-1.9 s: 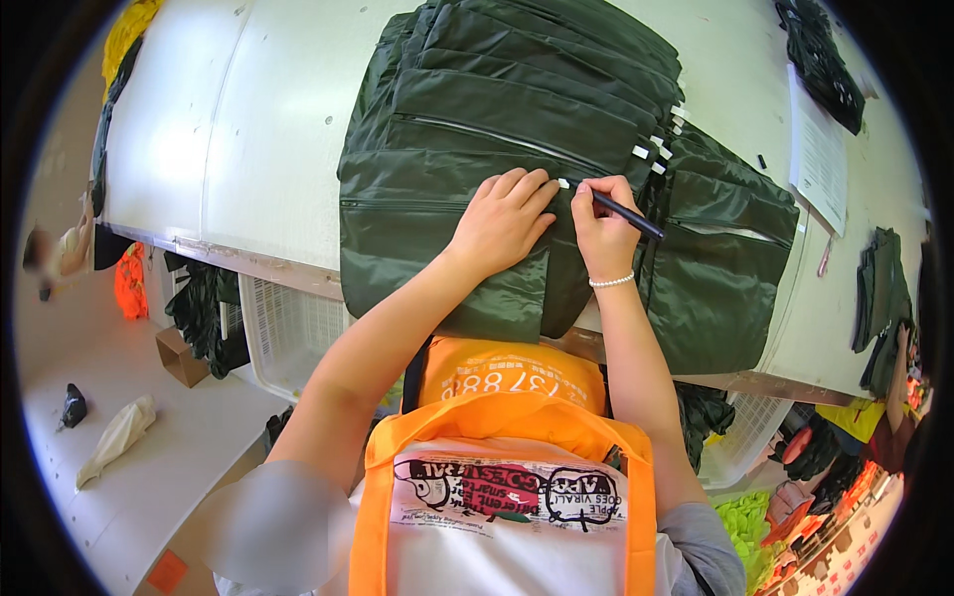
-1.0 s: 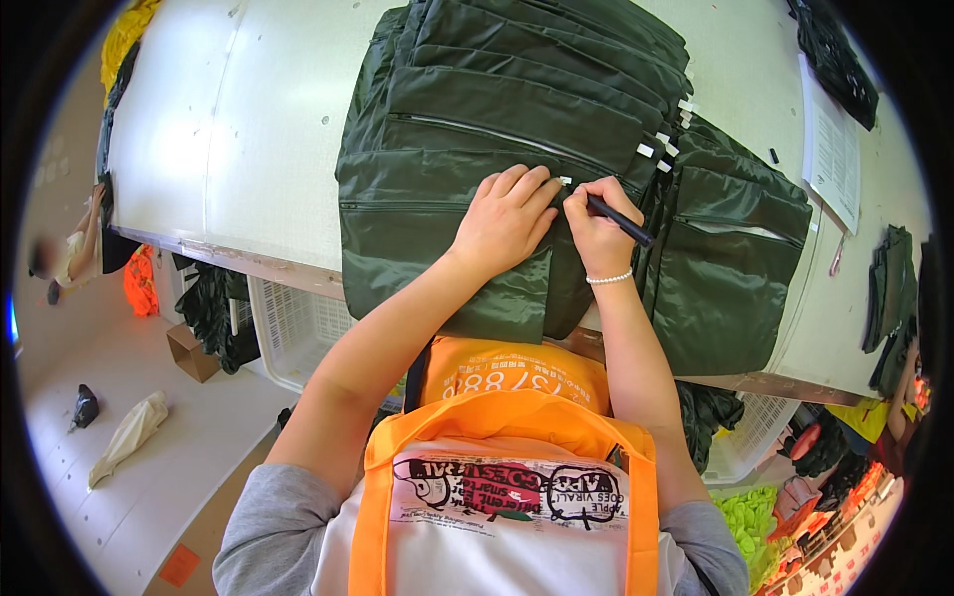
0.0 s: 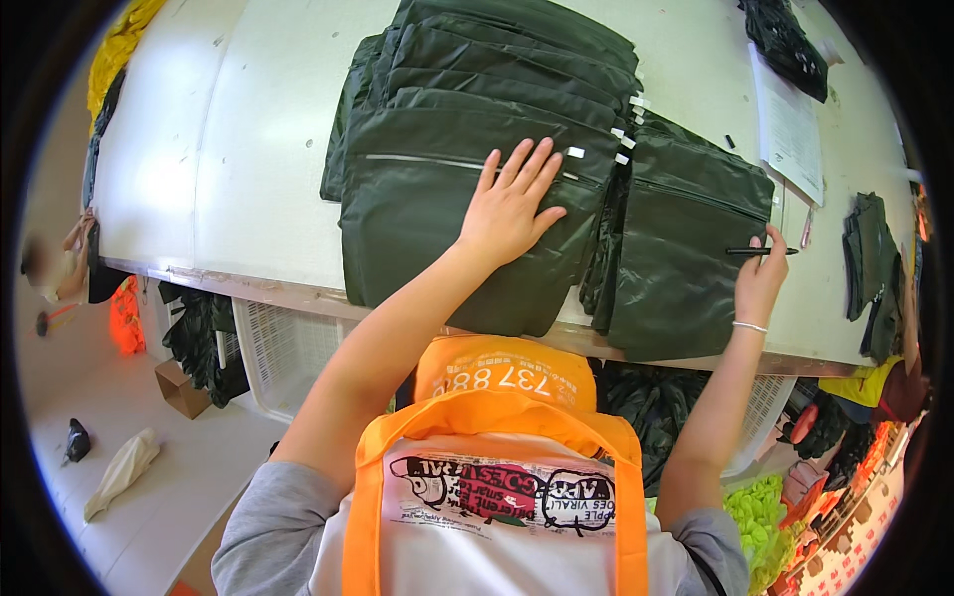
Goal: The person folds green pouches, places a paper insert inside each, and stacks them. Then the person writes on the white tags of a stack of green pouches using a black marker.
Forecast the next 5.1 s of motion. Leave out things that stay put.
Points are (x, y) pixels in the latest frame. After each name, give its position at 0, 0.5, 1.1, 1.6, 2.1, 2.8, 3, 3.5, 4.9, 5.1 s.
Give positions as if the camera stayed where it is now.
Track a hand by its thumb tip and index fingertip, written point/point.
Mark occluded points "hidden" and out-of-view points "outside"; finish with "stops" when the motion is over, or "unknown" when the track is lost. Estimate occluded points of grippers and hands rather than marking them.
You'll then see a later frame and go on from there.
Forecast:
black marker: (757, 250) (578, 195) (563, 207) (580, 218) (616, 269) (646, 214) (586, 187) (567, 187) (731, 236) (777, 252)
green zippered pouch: (462, 216) (413, 256) (413, 252) (416, 251) (506, 209) (687, 232) (687, 232) (687, 232) hidden hidden
green zippered pouch: hidden (497, 150) (497, 150) (497, 150) (458, 194) (410, 255) (411, 252) (412, 252) (607, 215) (684, 239)
green zippered pouch: hidden hidden hidden hidden hidden (422, 145) (422, 145) (422, 145) (422, 145) (425, 228)
left hand: (559, 209)/(556, 155) (511, 220)/(505, 185) (508, 215)/(506, 184) (501, 212)/(503, 182) (500, 161)/(499, 129) (502, 222)/(495, 174) (506, 204)/(502, 165) (501, 202)/(502, 170) (489, 153)/(482, 119) (529, 190)/(527, 143)
right hand: (757, 240)/(768, 225) (531, 186)/(536, 180) (524, 185)/(532, 190) (539, 191)/(545, 185) (629, 257)/(630, 226) (616, 186)/(609, 169) (545, 170)/(548, 159) (524, 170)/(531, 174) (720, 208)/(739, 208) (769, 238)/(782, 229)

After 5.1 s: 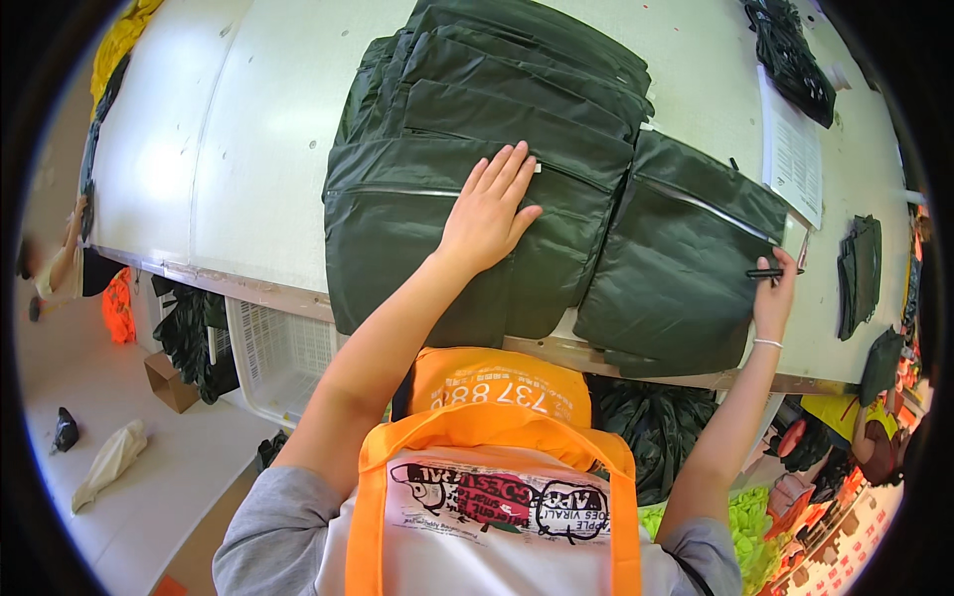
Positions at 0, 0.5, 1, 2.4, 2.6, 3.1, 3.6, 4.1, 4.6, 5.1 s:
black marker: (772, 273) (578, 220) (572, 227) (767, 283) (733, 261) (585, 200) (577, 209) (588, 222) (695, 272) (718, 261)
green zippered pouch: (425, 238) (410, 260) (411, 260) (680, 264) (680, 250) (680, 250) (680, 250) (680, 250) (680, 250) hidden
green zippered pouch: (563, 216) (563, 216) (563, 216) (480, 212) (430, 245) (417, 252) (416, 253) (419, 252) (589, 230) (679, 248)
green zippered pouch: hidden hidden hidden hidden (511, 143) (511, 143) (511, 143) (511, 143) (511, 143) (411, 245)
left hand: (532, 206)/(533, 159) (506, 230)/(510, 201) (506, 231)/(510, 202) (587, 210)/(595, 162) (526, 228)/(520, 177) (512, 209)/(523, 178) (510, 209)/(522, 180) (507, 205)/(519, 178) (511, 148)/(515, 115) (507, 217)/(492, 168)
right hand: (765, 259)/(778, 250) (543, 200)/(543, 187) (531, 204)/(538, 207) (764, 273)/(775, 270) (731, 231)/(733, 217) (543, 179)/(551, 182) (540, 182)/(549, 188) (557, 192)/(562, 186) (688, 237)/(701, 231) (712, 218)/(714, 198)

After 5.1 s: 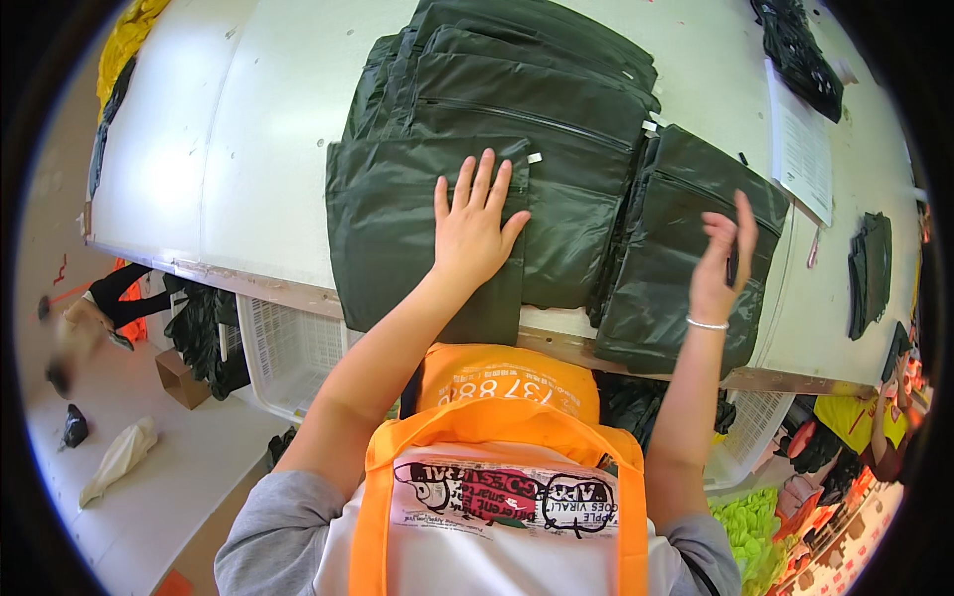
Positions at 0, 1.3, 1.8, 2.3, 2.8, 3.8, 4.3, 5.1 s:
black marker: (732, 262) (579, 192) (575, 231) (735, 277) (733, 263) (588, 191) (591, 195) (789, 299)
green zippered pouch: (425, 238) (425, 243) (425, 241) (618, 239) (693, 247) (693, 247) (693, 247) hidden
green zippered pouch: (559, 186) (559, 186) (559, 186) (559, 186) (449, 228) (437, 236) (431, 240) (696, 255)
green zippered pouch: hidden hidden hidden hidden (491, 110) (491, 110) (491, 110) (475, 194)
left hand: (522, 213)/(507, 164) (515, 203)/(520, 176) (511, 199)/(513, 173) (559, 145)/(558, 106) (539, 221)/(539, 172) unknown
right hand: (727, 219)/(729, 198) (538, 175)/(546, 179) (551, 204)/(550, 188) (722, 257)/(732, 250) (720, 221)/(719, 201) (550, 169)/(558, 175) (553, 174)/(560, 178) (782, 267)/(792, 266)

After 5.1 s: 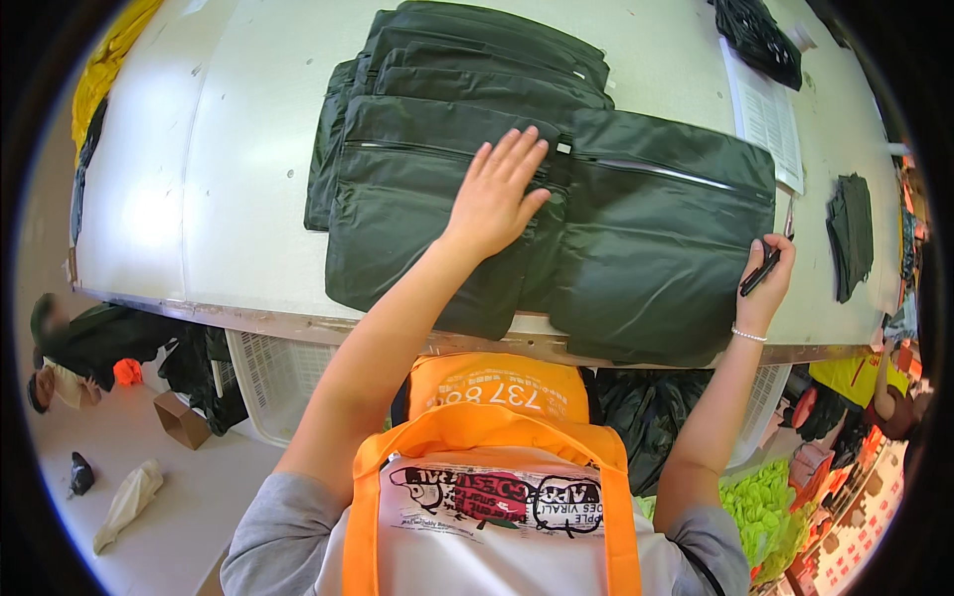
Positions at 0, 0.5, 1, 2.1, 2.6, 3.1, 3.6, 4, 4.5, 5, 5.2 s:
black marker: (763, 267) (594, 195) (531, 186) (476, 276) (755, 260) (554, 186) (537, 182) (534, 184) (495, 260) (772, 283) (757, 269)
green zippered pouch: (432, 212) (385, 264) (385, 256) (397, 235) (665, 243) (666, 231) (666, 231) (666, 231) (666, 231) hidden hidden
green zippered pouch: hidden (506, 179) (506, 179) (506, 179) (451, 203) (391, 257) (390, 252) (392, 253) (392, 254) (666, 244) (673, 256)
green zippered pouch: hidden hidden hidden hidden hidden (490, 134) (490, 134) (490, 134) (490, 134) (490, 134) (456, 180)
left hand: (532, 191)/(531, 143) (485, 226)/(475, 183) (479, 209)/(475, 176) (443, 181)/(444, 151) (543, 192)/(539, 143) (481, 204)/(473, 168) (482, 203)/(478, 171) (481, 202)/(478, 171) (454, 190)/(455, 167) (550, 144)/(543, 97) (549, 178)/(542, 128)
right hand: (751, 237)/(761, 233) (557, 175)/(551, 166) (492, 174)/(500, 176) (479, 248)/(476, 229) (747, 236)/(762, 222) (512, 170)/(516, 163) (496, 166)/(506, 171) (494, 170)/(504, 174) (486, 225)/(484, 205) (751, 252)/(763, 246) (752, 251)/(763, 236)

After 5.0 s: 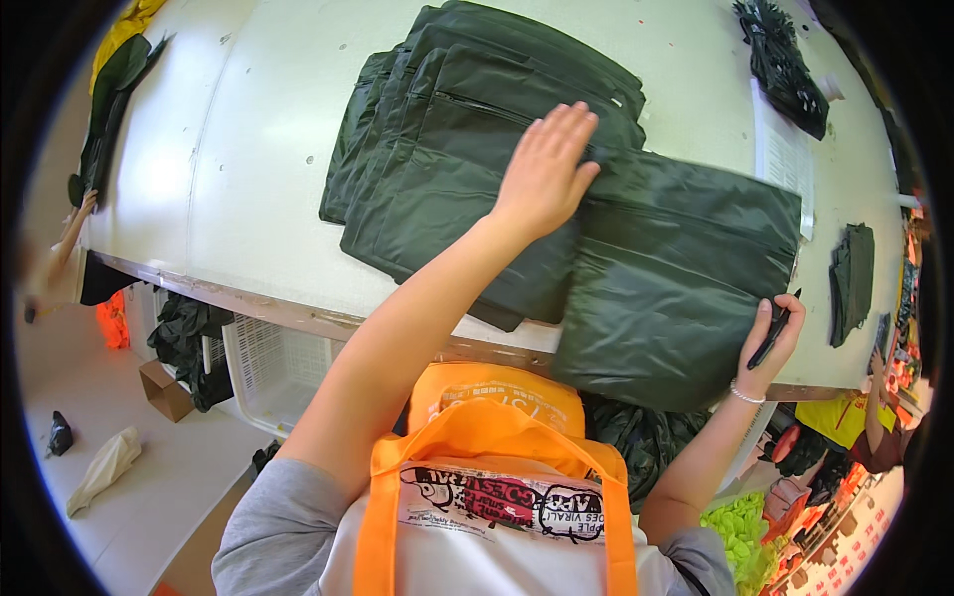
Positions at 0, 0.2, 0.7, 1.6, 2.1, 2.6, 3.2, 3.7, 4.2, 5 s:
black marker: (774, 331) (760, 314) (608, 209) (554, 189) (520, 245) (761, 336) (646, 237) (566, 199) (562, 205) (722, 330)
green zippered pouch: (470, 179) (484, 190) (406, 249) (406, 246) (406, 249) (658, 280) (680, 277) (680, 277) (680, 277) hidden
green zippered pouch: hidden hidden (516, 142) (516, 142) (516, 142) (516, 142) (411, 256) (411, 253) (411, 254) (628, 258)
left hand: (584, 169)/(585, 122) (576, 201)/(576, 150) (495, 202)/(491, 170) (497, 195)/(500, 169) (484, 186)/(489, 164) (571, 163)/(572, 119) (501, 227)/(493, 182) (507, 216)/(508, 185) (506, 214)/(506, 185) (554, 178)/(555, 138)
right hand: (757, 298)/(770, 295) (757, 297)/(770, 284) (571, 187)/(573, 178) (518, 171)/(524, 174) (509, 214)/(513, 195) (752, 294)/(758, 292) (617, 209)/(615, 194) (528, 182)/(535, 188) (524, 187)/(531, 192) (721, 281)/(729, 282)

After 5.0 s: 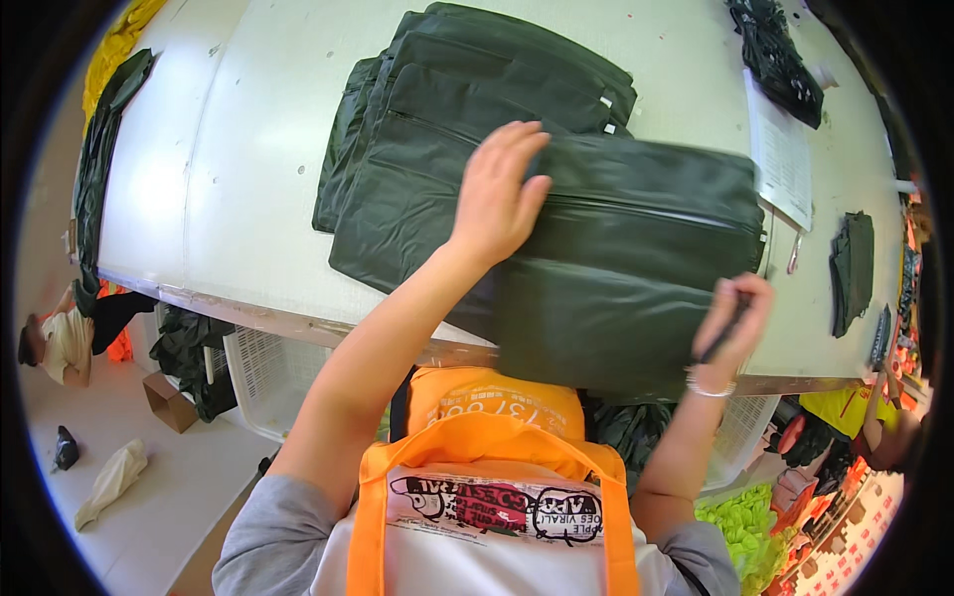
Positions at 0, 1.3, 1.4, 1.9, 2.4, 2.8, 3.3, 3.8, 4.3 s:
black marker: (723, 331) (546, 196) (543, 197) (499, 263) (772, 321) (657, 246) (550, 194) (540, 198) (484, 253)
green zippered pouch: (626, 261) (669, 278) (669, 278) (669, 278) hidden hidden hidden hidden hidden
green zippered pouch: (425, 194) (397, 257) (397, 258) (402, 257) (676, 277) stops
green zippered pouch: hidden (487, 140) (487, 140) (487, 140) (468, 174) (399, 272) (405, 271) (403, 270) (406, 255)
left hand: (549, 181)/(549, 140) (485, 211)/(490, 182) (484, 211)/(489, 182) (459, 188)/(466, 169) (572, 164)/(578, 124) (486, 231)/(478, 188) (485, 211)/(488, 182) (483, 210)/(488, 182) (464, 180)/(463, 156)
right hand: (722, 281)/(730, 282) (507, 181)/(516, 185) (506, 183)/(515, 187) (490, 246)/(494, 225) (756, 290)/(771, 288) (629, 208)/(628, 188) (508, 179)/(517, 184) (506, 182)/(513, 187) (480, 248)/(486, 227)

